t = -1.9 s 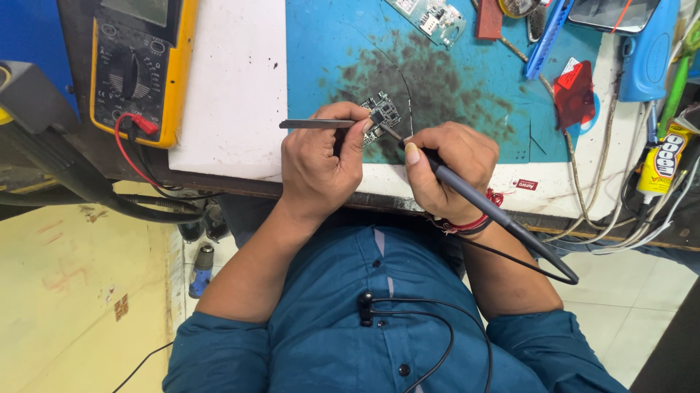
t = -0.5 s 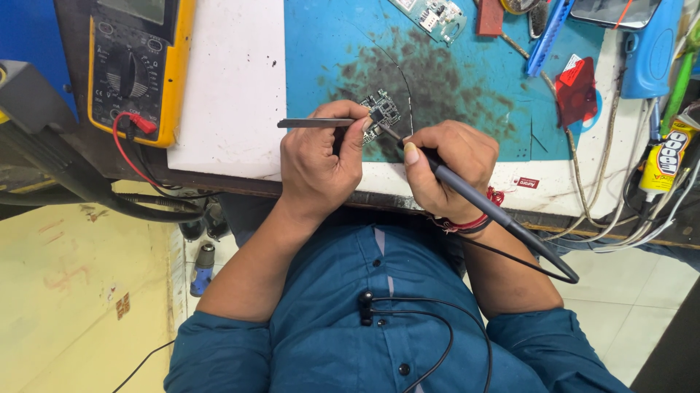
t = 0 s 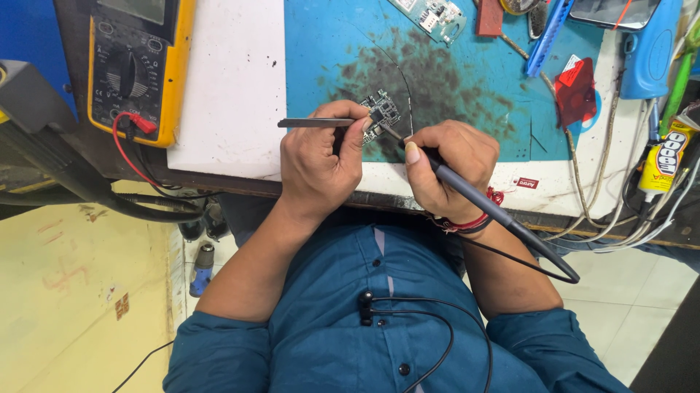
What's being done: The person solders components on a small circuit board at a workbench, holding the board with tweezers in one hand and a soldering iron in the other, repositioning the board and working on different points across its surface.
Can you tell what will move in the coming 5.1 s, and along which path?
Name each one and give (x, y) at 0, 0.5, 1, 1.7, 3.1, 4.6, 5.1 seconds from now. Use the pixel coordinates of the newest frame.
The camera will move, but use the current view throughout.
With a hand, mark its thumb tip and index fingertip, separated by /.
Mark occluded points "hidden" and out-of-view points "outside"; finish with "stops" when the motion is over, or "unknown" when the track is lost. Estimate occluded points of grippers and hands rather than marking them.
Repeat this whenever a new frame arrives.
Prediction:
grey soldering iron: (463, 186) (462, 186) (462, 185) (462, 185) (430, 169) (466, 169) (461, 168)
right hand: (411, 144)/(415, 144) (411, 142)/(415, 142) (411, 141)/(417, 143) (415, 140)/(417, 142) (399, 130)/(403, 110) (413, 130)/(419, 127) (409, 131)/(418, 126)

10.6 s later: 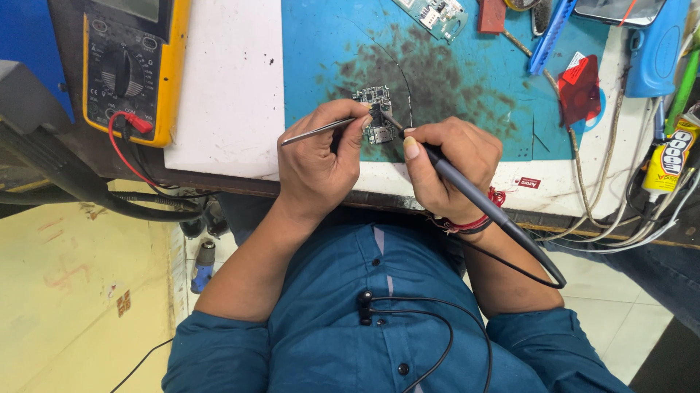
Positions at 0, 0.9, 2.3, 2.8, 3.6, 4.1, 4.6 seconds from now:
small circuit board: (374, 115) (374, 115) (375, 115) (374, 115) (373, 114) (376, 101) (376, 98)
metal tweezers: (325, 128) (325, 129) (325, 128) (325, 128) (258, 106) (251, 107) (274, 109)
grey soldering iron: (457, 179) (457, 179) (456, 177) (453, 176) (406, 150) (394, 132) (423, 141)
left hand: (367, 116)/(362, 107) (368, 117)/(362, 107) (368, 117)/(362, 107) (367, 116)/(361, 106) (310, 100)/(299, 94) (295, 102)/(284, 92) (331, 103)/(319, 94)
right hand: (410, 135)/(415, 136) (410, 137)/(415, 135) (408, 134)/(413, 132) (406, 134)/(412, 130) (384, 152)/(387, 88) (352, 128)/(399, 68) (387, 118)/(429, 73)

